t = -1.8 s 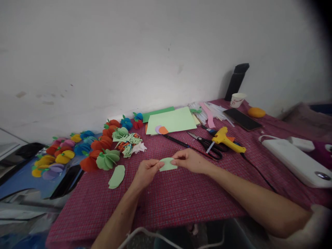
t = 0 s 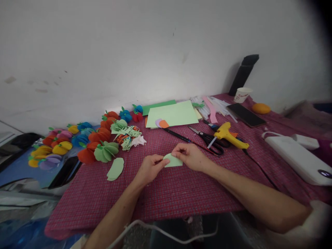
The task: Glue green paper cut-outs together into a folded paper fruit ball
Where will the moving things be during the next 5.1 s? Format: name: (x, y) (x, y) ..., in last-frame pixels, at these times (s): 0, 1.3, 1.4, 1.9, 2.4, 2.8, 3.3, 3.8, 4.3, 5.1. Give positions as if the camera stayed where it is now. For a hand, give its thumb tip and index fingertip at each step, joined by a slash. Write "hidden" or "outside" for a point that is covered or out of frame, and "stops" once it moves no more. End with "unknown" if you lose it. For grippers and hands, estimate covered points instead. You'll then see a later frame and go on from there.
folded light green paper ball: (173, 160) (169, 154) (169, 154) (167, 153) stops
left hand: (169, 160)/(168, 167) (166, 159)/(167, 160) (167, 159)/(168, 158) (165, 153)/(165, 149) (166, 155)/(164, 146) (167, 157)/(165, 147) (164, 155)/(164, 145) (167, 156)/(165, 147) (162, 157)/(164, 146) (165, 155)/(162, 149)
right hand: (173, 155)/(174, 158) (172, 164)/(171, 163) (172, 160)/(172, 162) (171, 157)/(163, 150) (169, 159)/(165, 149) (171, 154)/(165, 150) (173, 150)/(167, 154) (169, 159)/(165, 155) (171, 153)/(164, 150) (173, 147)/(168, 149)

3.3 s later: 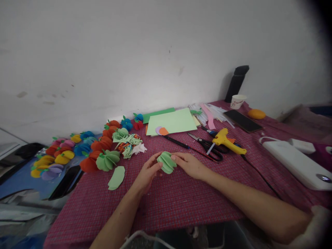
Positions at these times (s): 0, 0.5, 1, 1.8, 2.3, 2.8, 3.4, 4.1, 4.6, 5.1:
folded light green paper ball: (167, 163) (166, 163) (165, 163) (166, 163) (164, 165) (164, 165) (167, 171) (168, 159) (169, 164) (178, 179)
left hand: (163, 163)/(164, 153) (166, 163)/(165, 155) (162, 164)/(163, 154) (164, 163)/(162, 156) (164, 162)/(161, 157) (163, 163)/(162, 156) (166, 165)/(168, 171) (162, 163)/(163, 163) (162, 164)/(164, 161) (170, 175)/(172, 169)
right hand: (172, 157)/(167, 161) (168, 166)/(165, 162) (170, 160)/(164, 158) (173, 155)/(168, 157) (170, 160)/(168, 163) (171, 159)/(168, 162) (170, 163)/(167, 161) (172, 159)/(172, 158) (172, 160)/(169, 158) (175, 169)/(172, 170)

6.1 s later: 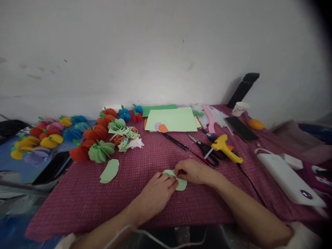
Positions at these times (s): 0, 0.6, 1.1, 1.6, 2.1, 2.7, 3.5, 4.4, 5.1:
folded light green paper ball: (175, 180) (175, 181) (174, 181) (173, 176) (173, 176) (172, 174) (168, 153) (170, 157) (169, 157)
left hand: (174, 193)/(180, 184) (180, 225)/(179, 188) (177, 216)/(179, 193) (181, 220)/(180, 189) (173, 198)/(172, 177) (171, 183)/(165, 164) (165, 158)/(162, 146) (168, 163)/(165, 148) (166, 160)/(166, 153)
right hand: (181, 176)/(176, 177) (176, 171)/(176, 169) (177, 174)/(176, 172) (174, 167)/(173, 163) (177, 168)/(176, 164) (178, 169)/(175, 167) (180, 161)/(174, 154) (179, 170)/(172, 169) (180, 163)/(174, 158)

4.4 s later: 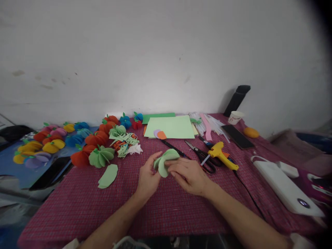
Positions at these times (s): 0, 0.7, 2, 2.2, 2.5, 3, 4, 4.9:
folded light green paper ball: (166, 162) (165, 162) (165, 160) (165, 160) (165, 159) (169, 162) (174, 164) (171, 163)
left hand: (164, 168)/(161, 153) (162, 165)/(163, 158) (156, 162)/(154, 161) (156, 161)/(154, 161) (157, 162)/(154, 162) (159, 163)/(157, 165) (173, 176)/(169, 159) (162, 163)/(169, 157)
right hand: (174, 175)/(167, 173) (175, 168)/(170, 163) (178, 160)/(173, 153) (177, 163)/(170, 155) (177, 162)/(170, 157) (173, 169)/(169, 155) (177, 163)/(169, 155) (177, 160)/(170, 160)

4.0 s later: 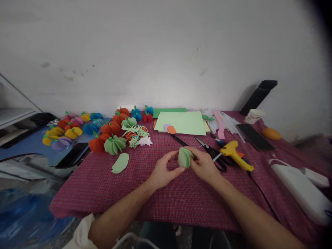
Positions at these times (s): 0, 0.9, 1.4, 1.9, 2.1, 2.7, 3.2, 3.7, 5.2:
folded light green paper ball: (185, 158) (182, 156) (183, 154) (183, 156) (183, 156) (179, 155) stops
left hand: (183, 169)/(180, 152) (173, 155)/(180, 150) (181, 164)/(179, 149) (181, 164)/(178, 149) (178, 161)/(177, 150) (169, 158)/(171, 153) (168, 157)/(172, 155) (173, 163)/(175, 160) (169, 161)/(171, 159)

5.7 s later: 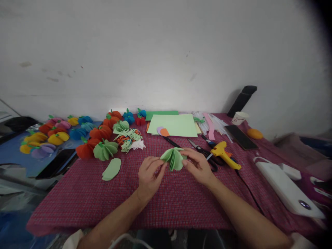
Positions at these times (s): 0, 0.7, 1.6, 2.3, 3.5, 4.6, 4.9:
left hand: (163, 165)/(166, 164) (162, 162)/(163, 165) (164, 163)/(165, 160) (162, 161)/(164, 157) (163, 162)/(164, 161) (167, 167)/(168, 159) (170, 166)/(168, 160)
right hand: (182, 161)/(177, 155) (181, 162)/(175, 156) (180, 157)/(176, 153) (183, 152)/(177, 149) (178, 160)/(174, 154) stops

